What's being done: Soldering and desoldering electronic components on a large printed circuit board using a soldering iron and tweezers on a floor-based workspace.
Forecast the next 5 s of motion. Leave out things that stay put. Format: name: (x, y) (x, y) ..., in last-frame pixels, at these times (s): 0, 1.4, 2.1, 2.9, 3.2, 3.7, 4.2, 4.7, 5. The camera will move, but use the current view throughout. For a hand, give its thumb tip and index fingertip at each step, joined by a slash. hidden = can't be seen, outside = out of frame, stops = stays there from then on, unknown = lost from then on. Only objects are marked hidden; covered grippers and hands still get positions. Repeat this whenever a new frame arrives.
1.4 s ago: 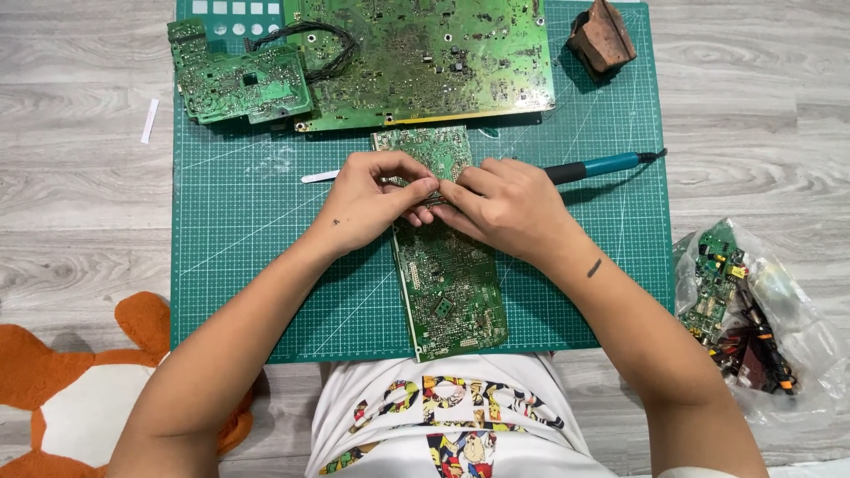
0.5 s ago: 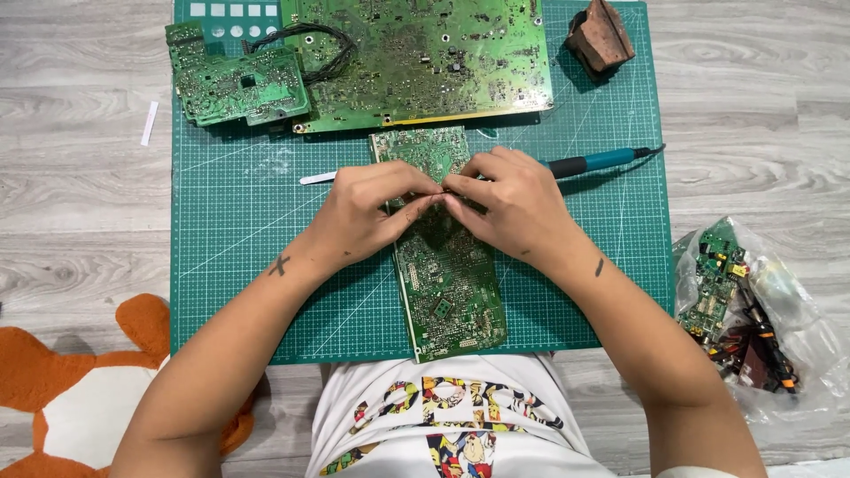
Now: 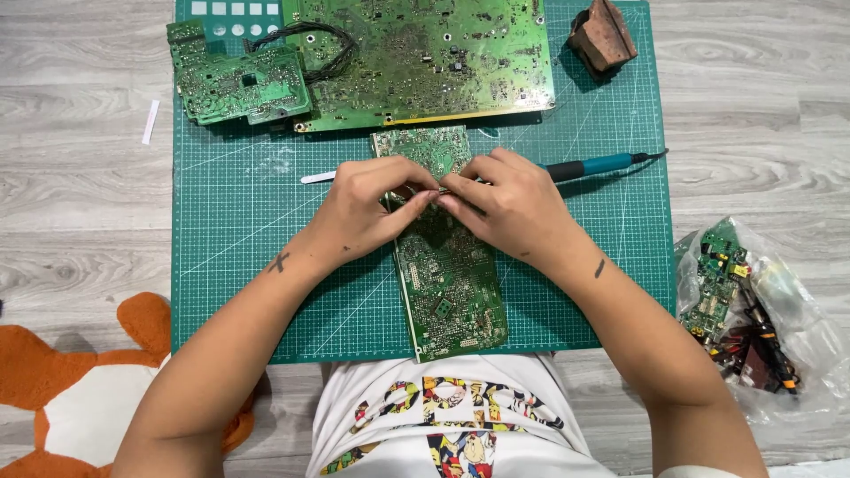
teal and black soldering iron: (539, 175) (537, 185) (535, 189) (537, 195) (538, 189) (535, 187) (530, 184) (539, 179) (546, 179)
left hand: (430, 190)/(436, 188) (418, 176)/(423, 167) (417, 175)/(423, 166) (424, 174)/(430, 170) (423, 178)/(430, 167) (413, 175)/(423, 168) (411, 174)/(420, 166) (416, 182)/(425, 178) (415, 191)/(426, 186)
right hand: (444, 192)/(441, 179) (448, 183)/(431, 168) (447, 180)/(435, 165) (457, 172)/(440, 157) (466, 167)/(448, 154) (465, 163)/(445, 146) (458, 175)/(438, 164) (458, 188)/(444, 187) (465, 187)/(446, 192)

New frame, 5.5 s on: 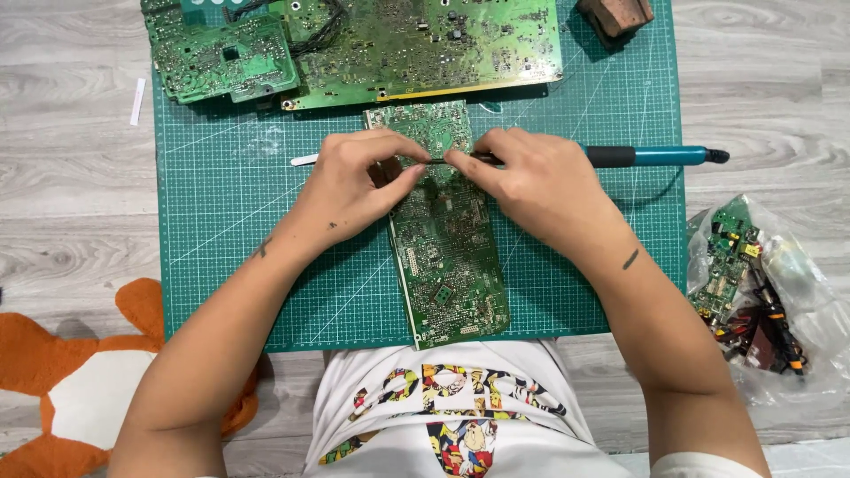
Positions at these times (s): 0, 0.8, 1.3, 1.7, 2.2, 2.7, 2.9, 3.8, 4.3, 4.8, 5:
teal and black soldering iron: (571, 157) (568, 161) (567, 163) (568, 164) (565, 173) (554, 167) (549, 163) (556, 151) (569, 161) (569, 189) (567, 194)
left hand: (411, 166)/(426, 161) (410, 155)/(420, 143) (409, 151)/(415, 146) (415, 154)/(421, 151) (418, 155)/(425, 156) (419, 140)/(424, 143) (417, 142)/(423, 145) (417, 166)/(426, 168) (412, 166)/(417, 170) (422, 157)/(423, 160) (422, 154)/(423, 157)
right hand: (475, 158)/(452, 157) (481, 158)/(456, 154) (482, 159)/(457, 155) (485, 158)/(459, 153) (479, 155)/(460, 147) (475, 142)/(455, 126) (474, 140)/(452, 123) (477, 157)/(442, 166) (473, 164)/(448, 170) (487, 173)/(455, 160) (487, 170)/(457, 156)

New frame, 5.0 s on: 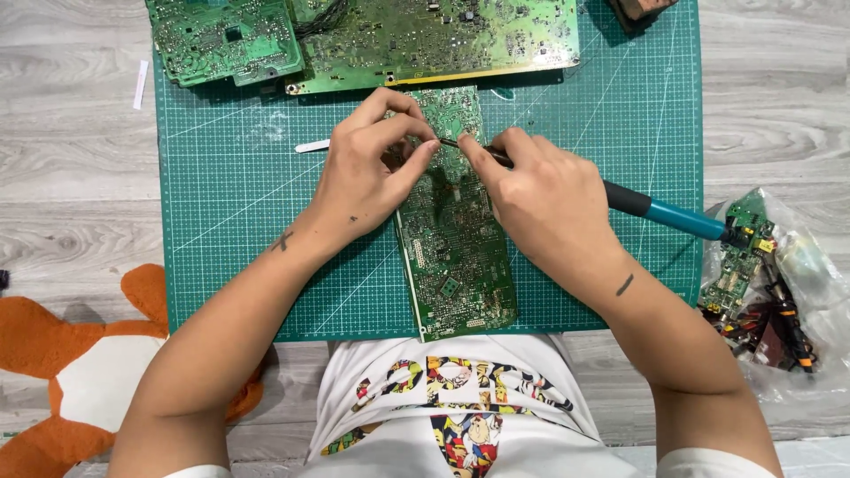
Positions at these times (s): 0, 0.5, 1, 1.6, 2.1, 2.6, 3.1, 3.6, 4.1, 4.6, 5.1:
teal and black soldering iron: (584, 186) (583, 174) (579, 160) (581, 159) (579, 159) (576, 161) (575, 163) (571, 172) (570, 166) stops
left hand: (429, 140)/(431, 143) (427, 138)/(428, 143) (420, 148)/(423, 150) (426, 165)/(426, 169) (427, 166)/(430, 159) (423, 164)/(425, 152) (426, 164)/(427, 153) (431, 170)/(435, 159) (431, 171)/(438, 145) (432, 164)/(438, 144) (425, 150)/(423, 132)
right hand: (499, 158)/(467, 143) (488, 146)/(462, 125) (493, 148)/(456, 128) (492, 156)/(454, 142) (490, 158)/(453, 140) (493, 158)/(454, 140) (493, 165)/(455, 145) (491, 172)/(458, 154) (493, 163)/(460, 144) (491, 162)/(459, 142) (491, 156)/(463, 135)

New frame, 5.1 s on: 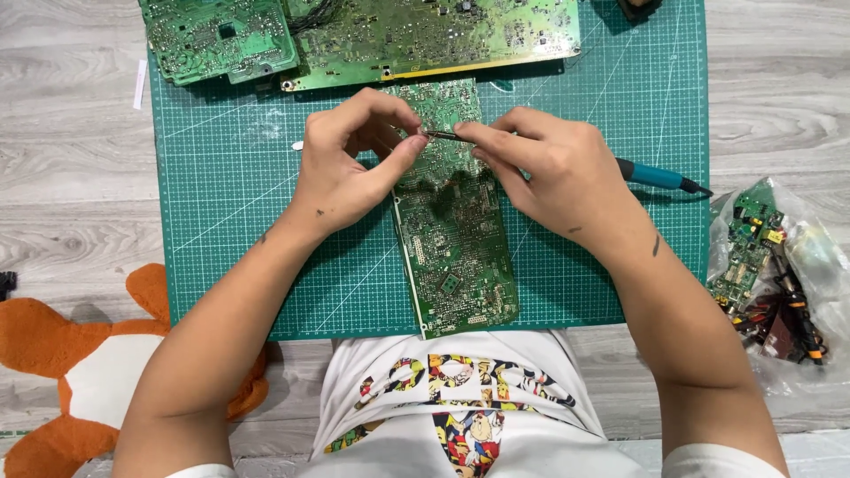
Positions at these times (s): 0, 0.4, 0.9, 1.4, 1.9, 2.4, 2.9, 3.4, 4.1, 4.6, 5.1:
left hand: (420, 145)/(417, 127) (422, 143)/(428, 122) (426, 152)/(430, 128) (425, 150)/(429, 134) (433, 157)/(437, 141) (436, 159)/(441, 143) (434, 161)/(439, 145) (437, 162)/(438, 145) (437, 155)/(444, 147) (440, 161)/(448, 153) (448, 166)/(453, 158)
right hand: (487, 150)/(457, 129) (484, 147)/(459, 127) (485, 148)/(454, 130) (477, 146)/(457, 130) (469, 152)/(456, 130) (467, 157)/(465, 134) (473, 153)/(468, 130) (471, 150)/(464, 138) (466, 154)/(462, 143) (469, 158)/(457, 154) (472, 166)/(469, 174)

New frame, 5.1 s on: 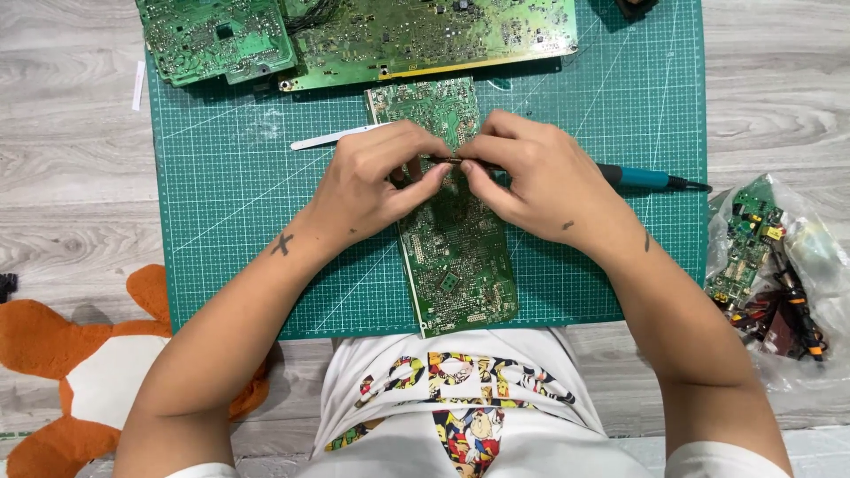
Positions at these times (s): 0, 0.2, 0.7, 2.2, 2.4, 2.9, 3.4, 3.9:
right hand: (470, 163)/(468, 171) (468, 163)/(465, 139) (466, 150)/(463, 141) (459, 154)/(462, 142) (460, 155)/(466, 145) (465, 156)/(473, 143) (462, 153)/(476, 155) (462, 154)/(451, 151)

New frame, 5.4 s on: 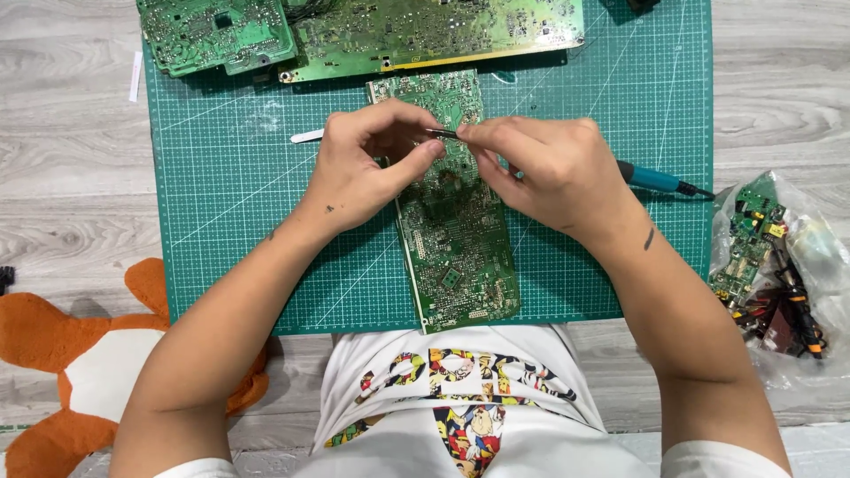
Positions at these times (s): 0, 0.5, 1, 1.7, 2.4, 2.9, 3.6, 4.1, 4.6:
teal and black soldering iron: (563, 159) (562, 161) (561, 163) (560, 162) (557, 176) (558, 190) (560, 192) (560, 187) (559, 195)
left hand: (431, 146)/(439, 130) (435, 146)/(437, 135) (436, 143)/(437, 139) (441, 146)/(442, 132) (441, 155)/(453, 142) (443, 168)/(453, 157) (439, 169)/(453, 156) (439, 162)/(447, 144) (439, 165)/(448, 146)
right hand: (480, 141)/(462, 136) (478, 137)/(462, 133) (476, 136)/(457, 128) (477, 139)/(461, 118) (475, 155)/(473, 150) (481, 170)/(474, 170) (482, 166)/(475, 167) (479, 158)/(473, 159) (485, 158)/(472, 172)

